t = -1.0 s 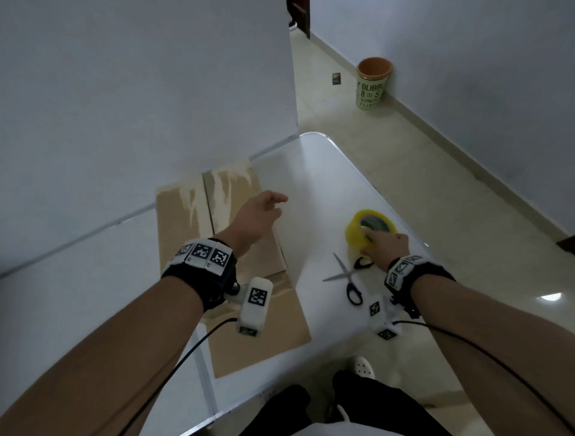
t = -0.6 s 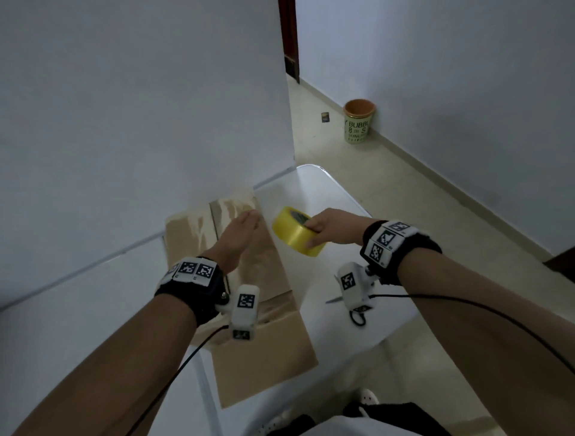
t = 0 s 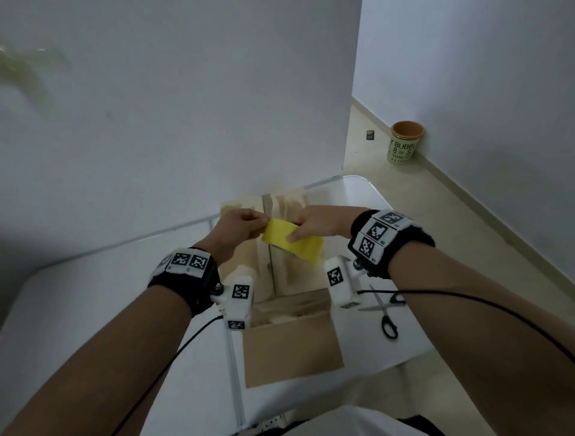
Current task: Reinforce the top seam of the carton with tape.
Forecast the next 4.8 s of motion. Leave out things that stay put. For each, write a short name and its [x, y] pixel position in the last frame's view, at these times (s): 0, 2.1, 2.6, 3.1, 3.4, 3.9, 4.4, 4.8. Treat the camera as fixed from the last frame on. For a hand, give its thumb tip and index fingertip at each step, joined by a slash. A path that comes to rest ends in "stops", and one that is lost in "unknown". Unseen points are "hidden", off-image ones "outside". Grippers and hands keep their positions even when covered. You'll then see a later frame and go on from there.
yellow tape roll: [293, 239] [293, 314] [281, 315] [282, 316] [296, 305] [292, 303] [284, 304] [281, 304]
left hand: [266, 221]/[268, 221] [216, 313]/[212, 304] [209, 317]/[214, 302] [187, 287]/[189, 276] [241, 306]/[235, 302] [258, 304]/[249, 291] [219, 310]/[208, 298] [211, 318]/[215, 313]
right hand: [284, 239]/[297, 244] [276, 308]/[293, 303] [266, 303]/[276, 296] [267, 308]/[276, 302] [280, 308]/[290, 298] [264, 310]/[287, 292] [258, 311]/[275, 289] [255, 309]/[272, 289]

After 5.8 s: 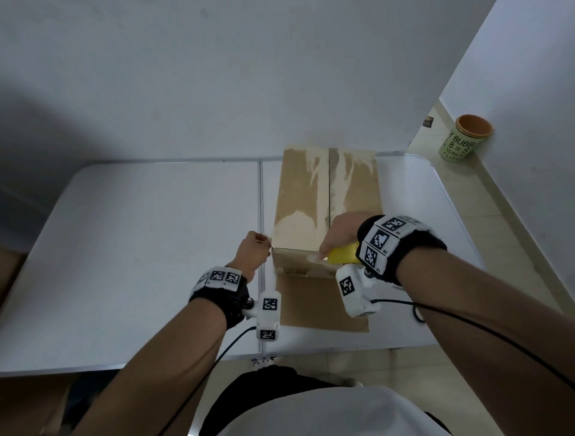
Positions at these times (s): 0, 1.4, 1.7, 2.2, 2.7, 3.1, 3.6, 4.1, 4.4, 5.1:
yellow tape roll: [343, 253] [355, 259] [365, 253] [397, 263] [418, 256] [413, 251] [411, 240] [411, 246] [419, 253] [426, 242]
left hand: [263, 241]/[265, 241] [301, 249]/[297, 243] [330, 253]/[323, 243] [322, 257]/[320, 247] [321, 257]/[321, 246] [322, 257]/[321, 245] [321, 255]/[322, 246] [401, 249]/[401, 231] [393, 254]/[395, 237] [419, 246]/[420, 223]
right hand: [318, 254]/[333, 240] [334, 254]/[342, 252] [334, 247]/[363, 254] [391, 273]/[398, 262] [410, 265]/[421, 257] [405, 260]/[414, 257] [400, 252]/[411, 253] [405, 256]/[414, 256] [422, 256]/[427, 252] [425, 246]/[430, 241]

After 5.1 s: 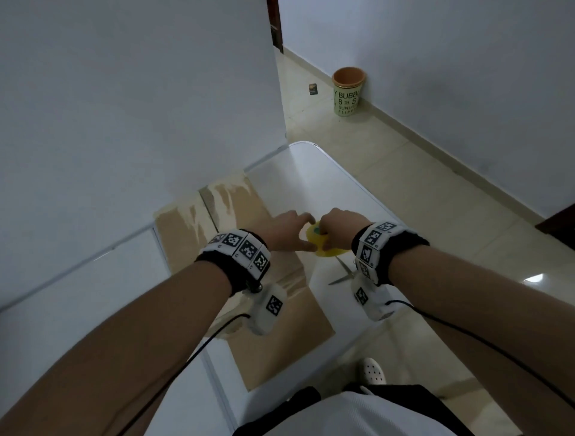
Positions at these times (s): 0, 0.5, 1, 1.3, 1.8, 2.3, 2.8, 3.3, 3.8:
yellow tape roll: [323, 239] [330, 239] [332, 233] [332, 234] [331, 233] [332, 229] [332, 230] [332, 223] [320, 210]
black-handled scissors: [349, 274] [349, 274] [353, 275] [357, 273] [363, 269] [341, 284] [331, 276] [335, 275] [347, 257]
left hand: [316, 250]/[311, 223] [319, 251]/[317, 243] [334, 241]/[319, 242] [331, 242]/[325, 242] [330, 241]/[330, 237] [328, 242]/[329, 236] [328, 242]/[329, 236] [330, 233]/[328, 230] [316, 221]/[316, 215]
right hand: [324, 245]/[329, 235] [356, 216]/[341, 217] [367, 292]/[359, 265] [364, 282]/[367, 270] [372, 276]/[378, 274] [338, 299]/[337, 294] [332, 289]/[322, 282] [336, 289]/[331, 288] [352, 264]/[353, 266]

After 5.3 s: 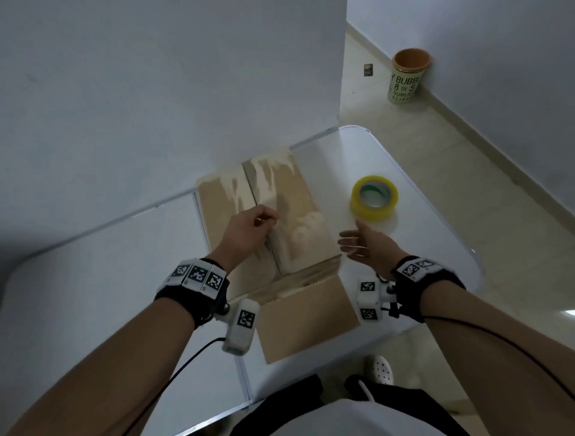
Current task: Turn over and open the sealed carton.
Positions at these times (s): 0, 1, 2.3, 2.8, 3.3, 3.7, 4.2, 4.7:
left hand: [272, 220]/[277, 219] [336, 261]/[328, 258] [335, 262]/[318, 258] [327, 268]/[318, 258] [322, 268]/[317, 256] [324, 267]/[318, 260] [265, 289]/[251, 286] [221, 246]/[208, 243]
right hand: [355, 221]/[339, 237] [339, 254]/[342, 260] [356, 262]/[347, 257] [342, 258]/[334, 253] [337, 238]/[327, 233] [327, 250]/[343, 257] [329, 249]/[343, 261] [328, 243]/[334, 251]

